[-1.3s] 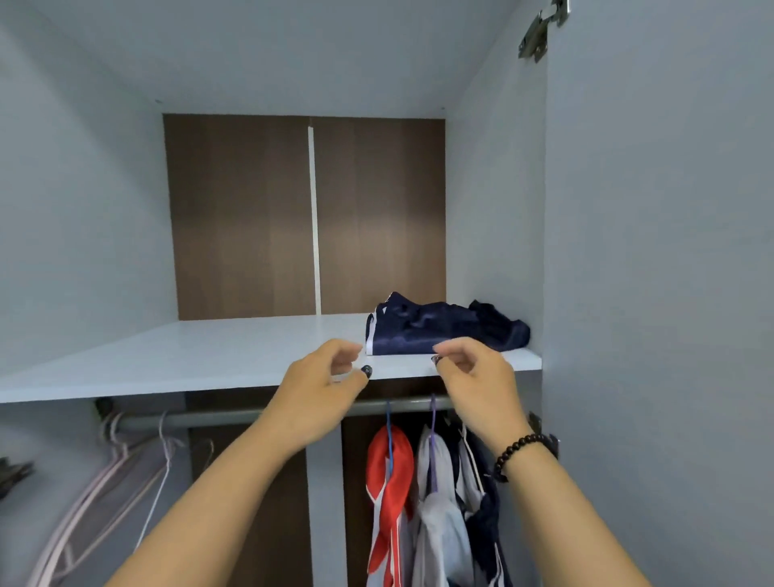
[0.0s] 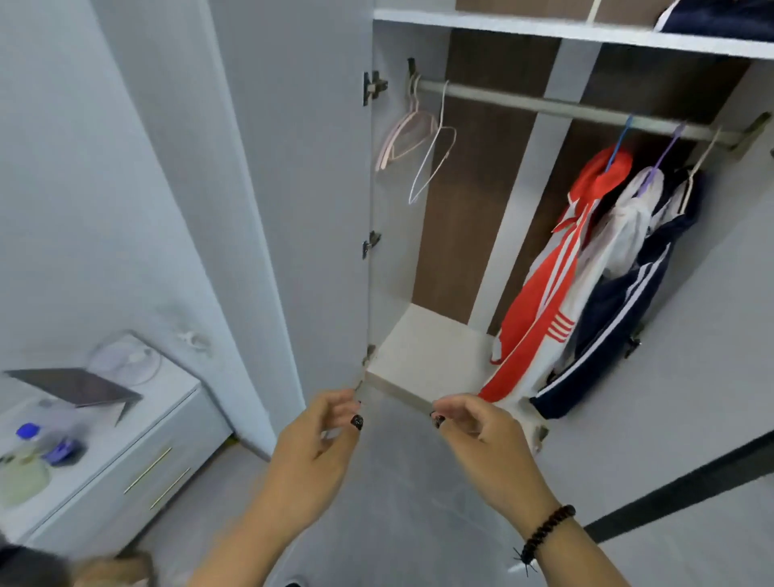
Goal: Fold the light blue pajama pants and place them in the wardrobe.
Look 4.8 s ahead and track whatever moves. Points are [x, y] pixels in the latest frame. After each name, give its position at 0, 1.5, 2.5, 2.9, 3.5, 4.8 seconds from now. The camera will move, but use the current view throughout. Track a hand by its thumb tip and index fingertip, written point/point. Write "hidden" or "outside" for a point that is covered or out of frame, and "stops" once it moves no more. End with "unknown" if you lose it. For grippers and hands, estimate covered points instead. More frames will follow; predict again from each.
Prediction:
left hand: [354, 418]/[363, 396] outside outside outside outside outside
right hand: [440, 422]/[428, 410] outside outside outside outside outside

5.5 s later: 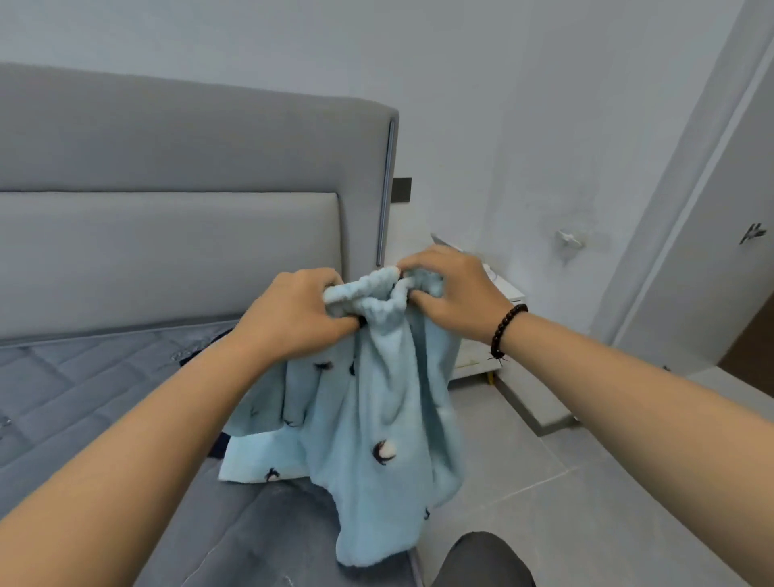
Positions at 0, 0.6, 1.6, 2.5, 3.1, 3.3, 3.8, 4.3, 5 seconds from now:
light blue pajama pants: [369, 405] [362, 343] [265, 566] [202, 149] [318, 518] [312, 454] [316, 418] [327, 422] [341, 450]
left hand: [356, 312]/[341, 305] [241, 233]/[219, 244] [227, 527]/[248, 500] outside [211, 329]/[173, 361] [215, 304]/[189, 311] [233, 313]/[247, 312] [223, 315]/[257, 312] [364, 342]/[379, 323]
right hand: [413, 289]/[397, 268] [533, 183]/[520, 160] [433, 529]/[410, 525] outside [491, 340]/[478, 317] [482, 300]/[464, 287] [457, 289]/[425, 296] [465, 304]/[438, 309] [415, 311]/[389, 318]

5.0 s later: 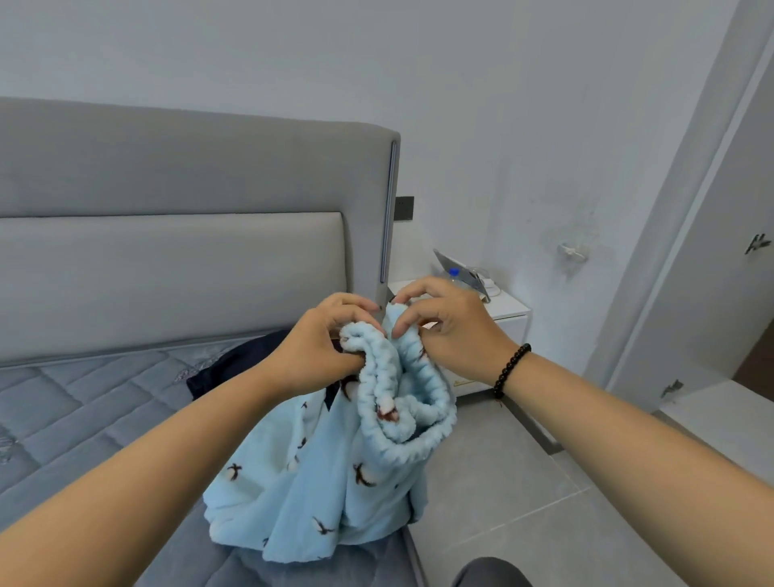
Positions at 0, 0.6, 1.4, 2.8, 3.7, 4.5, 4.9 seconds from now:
light blue pajama pants: [345, 466] [356, 466] [348, 425] [373, 282] [469, 277] [534, 321] [515, 331]
left hand: [368, 358]/[382, 339] [400, 378]/[392, 353] [354, 318]/[337, 315] [347, 200]/[336, 220] [417, 221]/[425, 250] [511, 243]/[522, 244] [484, 299]/[481, 290]
right hand: [418, 326]/[393, 334] [422, 345]/[423, 311] [421, 335]/[460, 326] [447, 113]/[429, 113] outside [613, 11]/outside [634, 47]/[667, 27]

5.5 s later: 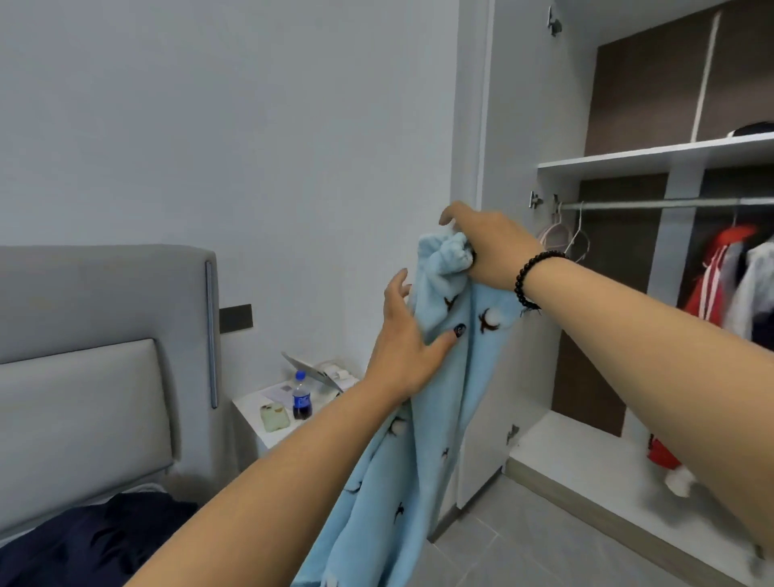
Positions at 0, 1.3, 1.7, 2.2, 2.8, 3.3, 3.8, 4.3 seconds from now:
light blue pajama pants: [411, 430] [704, 392] [651, 437] [647, 424] [657, 380] [650, 365] [585, 381] [505, 445]
left hand: [464, 329]/[410, 268] [623, 234]/[627, 233] [593, 242]/[595, 244] [579, 222]/[577, 230] [605, 175]/[608, 164] [596, 170]/[608, 155] [537, 225]/[527, 229] [506, 233]/[513, 239]
right hand: [464, 253]/[448, 225] outside [765, 253]/[757, 247] [755, 217]/[759, 223] outside outside/[760, 139] [590, 161]/[568, 150] [484, 291]/[519, 247]

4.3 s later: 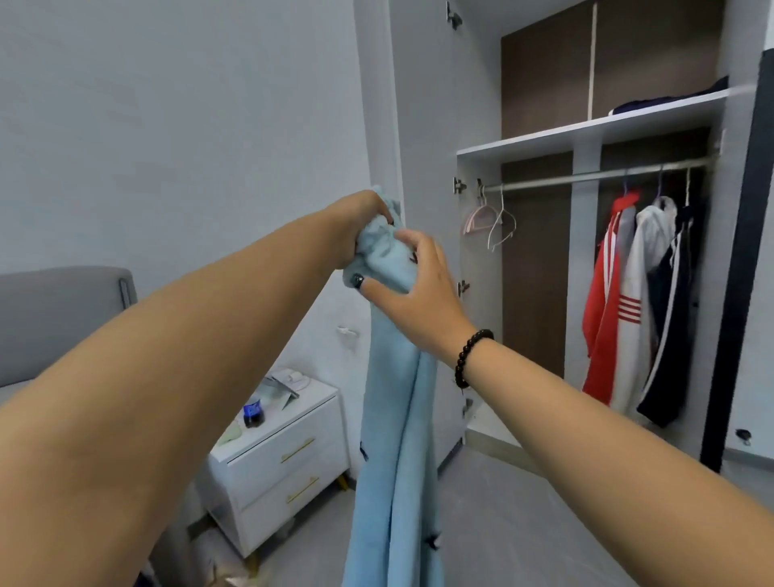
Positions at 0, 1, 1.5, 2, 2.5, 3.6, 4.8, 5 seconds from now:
light blue pajama pants: [399, 418] [415, 415] [421, 414] [441, 406] [426, 406] [333, 346] outside outside
right hand: [361, 278]/[394, 233] [432, 410]/[440, 405] [496, 413]/[488, 407] [482, 419]/[478, 416] [485, 344]/[488, 345] [311, 176]/[323, 165] outside outside

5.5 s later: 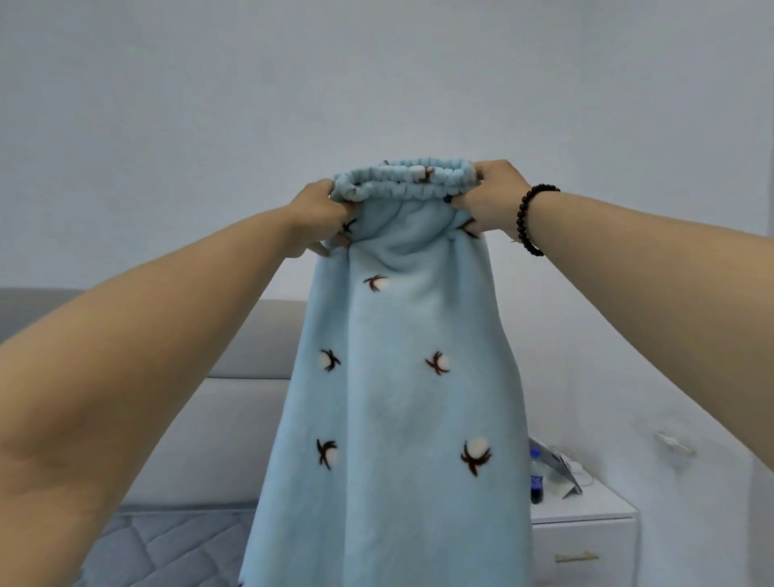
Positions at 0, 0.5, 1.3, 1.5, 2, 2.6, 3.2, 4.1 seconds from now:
light blue pajama pants: [399, 399] [374, 259] outside outside outside outside outside outside
left hand: [356, 208]/[358, 206] [344, 75]/[334, 66] outside outside outside [309, 573]/[288, 569] outside outside
right hand: [452, 204]/[446, 197] [435, 86]/[438, 80] outside/[498, 579] outside outside [381, 576]/[397, 552] outside outside

